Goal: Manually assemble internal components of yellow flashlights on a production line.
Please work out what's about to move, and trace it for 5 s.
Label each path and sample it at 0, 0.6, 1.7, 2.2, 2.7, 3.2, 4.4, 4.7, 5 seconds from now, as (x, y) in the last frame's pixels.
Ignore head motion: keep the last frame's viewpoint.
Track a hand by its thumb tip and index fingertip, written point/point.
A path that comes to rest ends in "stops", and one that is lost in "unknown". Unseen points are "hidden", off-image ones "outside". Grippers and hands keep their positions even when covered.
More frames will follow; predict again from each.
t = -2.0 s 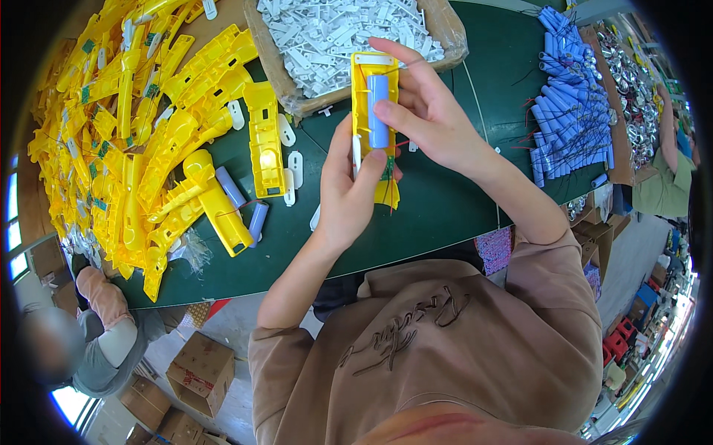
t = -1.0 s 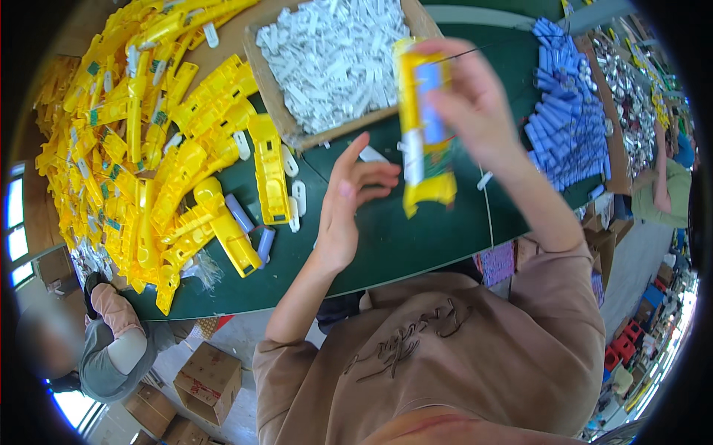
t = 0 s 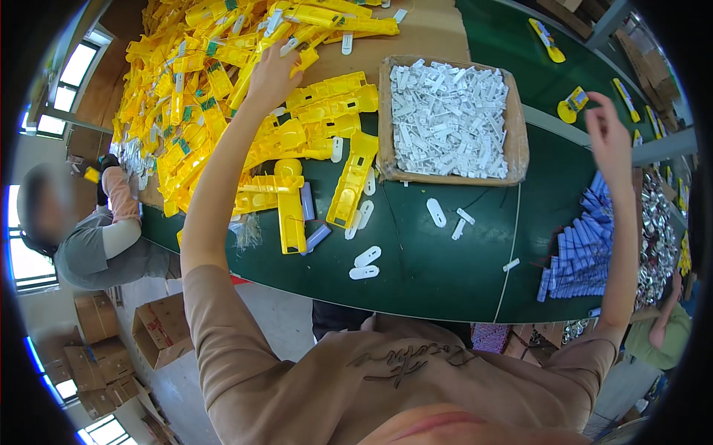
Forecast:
yellow flashlight housing: (299, 58) (331, 161) (435, 205) (445, 220) (440, 239) (442, 238) (450, 232) (427, 219) (422, 209)
left hand: (297, 69)/(293, 54) (235, 189)/(320, 114) (423, 220)/(427, 211) (434, 236)/(423, 226) (421, 222)/(440, 236) (424, 222)/(446, 209) (443, 256)/(440, 217) (422, 238)/(419, 201) (416, 218)/(412, 187)
right hand: (589, 113)/(588, 96) (394, 197)/(346, 175) (478, 175)/(462, 205) (482, 172)/(467, 194) (460, 237)/(471, 186) (461, 218)/(470, 175) (466, 239)/(463, 232) (434, 240)/(438, 242) (425, 240)/(432, 246)

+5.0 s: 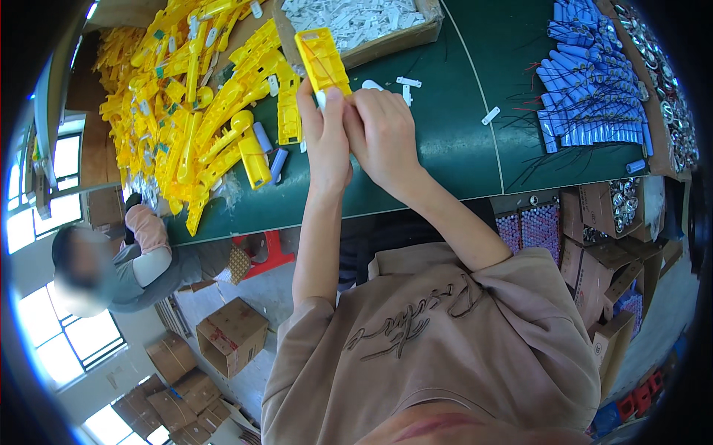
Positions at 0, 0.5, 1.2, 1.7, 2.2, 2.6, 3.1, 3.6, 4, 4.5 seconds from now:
yellow flashlight housing: (329, 83) (338, 67) (347, 68) (342, 73) (346, 77) (342, 84) (341, 84) (325, 78) (319, 74) (314, 74)
blue cylindrical battery with wires: hidden hidden (359, 67) (344, 75) (343, 71) (336, 66) (328, 66) (419, 54) (414, 71) (414, 71)
left hand: (326, 94)/(319, 74) (339, 89)/(334, 58) (356, 94)/(338, 60) (357, 99)/(330, 66) (359, 102)/(337, 69) (349, 101)/(344, 70) (331, 96)/(338, 70) (310, 87)/(326, 69) (311, 93)/(314, 68) (324, 91)/(312, 70)
right hand: (347, 111)/(355, 112) (530, 39)/(531, 35) (372, 48)/(371, 46) (350, 53)/(362, 69) (352, 50)/(358, 54) (344, 64)/(343, 39) (333, 65)/(348, 43) (421, 72)/(438, 75) (340, 108)/(348, 97) (337, 110)/(337, 103)

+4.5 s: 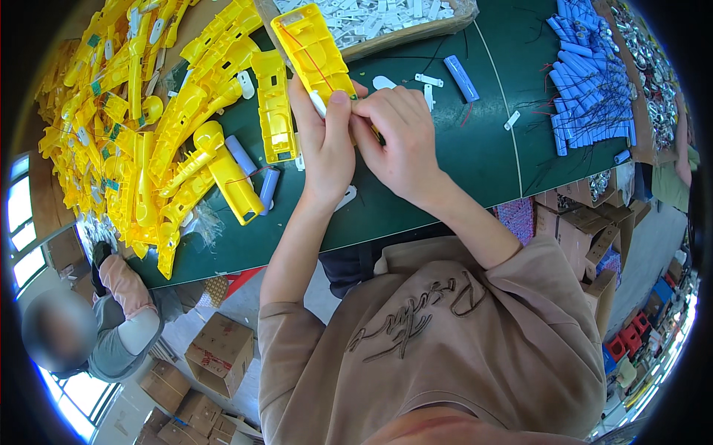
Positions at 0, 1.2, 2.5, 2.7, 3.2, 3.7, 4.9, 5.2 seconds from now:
yellow flashlight housing: (321, 69) (359, 89) (365, 94) (366, 92) (364, 98) (369, 108) (381, 98) (380, 96)
blue cylindrical battery with wires: (461, 79) (371, 74) (345, 65) (350, 63) (350, 68) (362, 93) (366, 87) (364, 80)
small white plastic retaining strip: hidden hidden hidden hidden outside (372, 26) (392, 10) (358, 17)
left hand: (337, 92)/(314, 62) (376, 112)/(356, 69) (356, 113)/(355, 77) (362, 109)/(364, 75) (362, 116)/(357, 78) (376, 136)/(353, 84) (376, 127)/(348, 76) (368, 127)/(350, 77)
right hand: (355, 117)/(358, 110) (365, 45)/(372, 46) outside outside outside (397, 39)/(369, 14) (397, 16)/outside (378, 13)/(384, 9)

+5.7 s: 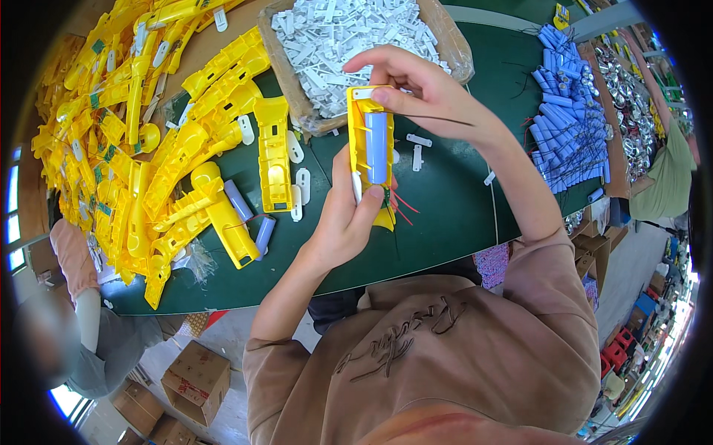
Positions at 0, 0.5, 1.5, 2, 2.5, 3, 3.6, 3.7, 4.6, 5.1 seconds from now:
yellow flashlight housing: (371, 154) (354, 157) (571, 17) (571, 17) (571, 17) hidden hidden hidden hidden hidden
blue cylindrical battery with wires: (377, 148) (358, 138) hidden hidden hidden hidden hidden hidden hidden hidden
small white plastic retaining strip: (370, 93) (354, 83) hidden hidden hidden hidden hidden hidden hidden hidden
yellow flashlight housing: hidden hidden (179, 13) (216, 6) (114, 60) (71, 213) (72, 257) (65, 266) (121, 362) (113, 304)
left hand: (373, 187)/(367, 141) (366, 182)/(367, 141) (186, 39)/(172, 21) (227, 14)/outside unknown
right hand: (374, 92)/(355, 69) (386, 107)/(358, 76) outside outside (222, 68)/(198, 52) (425, 213)/(373, 169) (488, 161)/(444, 92) (424, 182)/(386, 136) (622, 292)/(634, 196) (439, 294)/(381, 249)

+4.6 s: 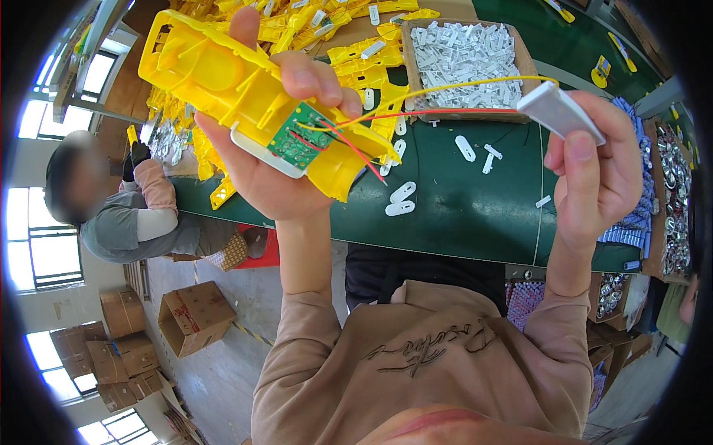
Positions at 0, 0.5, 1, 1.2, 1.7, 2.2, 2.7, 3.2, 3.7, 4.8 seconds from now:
yellow flashlight housing: (265, 109) (273, 97) (310, 68) (310, 77) (266, 110) (204, 139) (188, 173) (184, 165) (186, 157) hidden
left hand: (176, 128)/(246, 15) (204, 100)/(259, 29) (269, 54)/(325, 32) (264, 59)/(316, 35) (226, 105)/(258, 80) (182, 144)/(197, 129) (189, 177)/(197, 175) (198, 184)/(190, 178) (193, 183)/(191, 177) (392, 27)/(384, 22)
right hand: (579, 134)/(563, 84) (480, 169)/(453, 131) (499, 149)/(454, 97) (467, 162)/(437, 112) (373, 163)/(361, 155) (203, 155)/(211, 134) (195, 187)/(196, 173) (246, 247)/(240, 250) (376, 192)/(358, 190) (510, 144)/(499, 139)

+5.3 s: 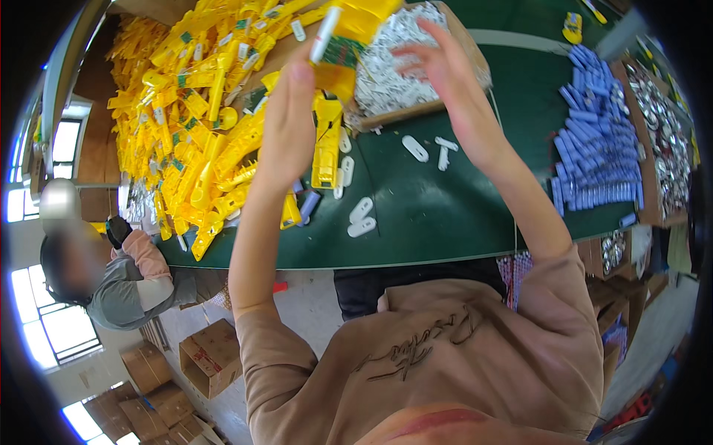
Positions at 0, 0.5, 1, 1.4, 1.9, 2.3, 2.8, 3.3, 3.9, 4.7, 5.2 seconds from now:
yellow flashlight housing: (348, 36) (341, 146) (265, 113) (396, 167) (417, 184) (410, 219) (415, 231) (402, 212) (384, 172) (353, 104) (348, 120)
left hand: (307, 62)/(329, 45) (294, 186)/(393, 134) (234, 152)/(298, 110) (377, 200)/(391, 188) (397, 206)/(390, 211) (378, 211)/(420, 239) (380, 226)/(413, 224) (392, 236)/(389, 193) (374, 190)/(372, 162) (362, 128)/(354, 96) (352, 143)/(351, 114)
right hand: (427, 68)/(411, 43) (438, 168)/(391, 120) (466, 254)/(425, 205) (456, 191)/(442, 213) (457, 155)/(445, 178) (447, 188)/(437, 177) (432, 231)/(432, 174) (434, 217)/(430, 185) (400, 202)/(406, 204) (450, 101)/(441, 92) (439, 77)/(444, 74)

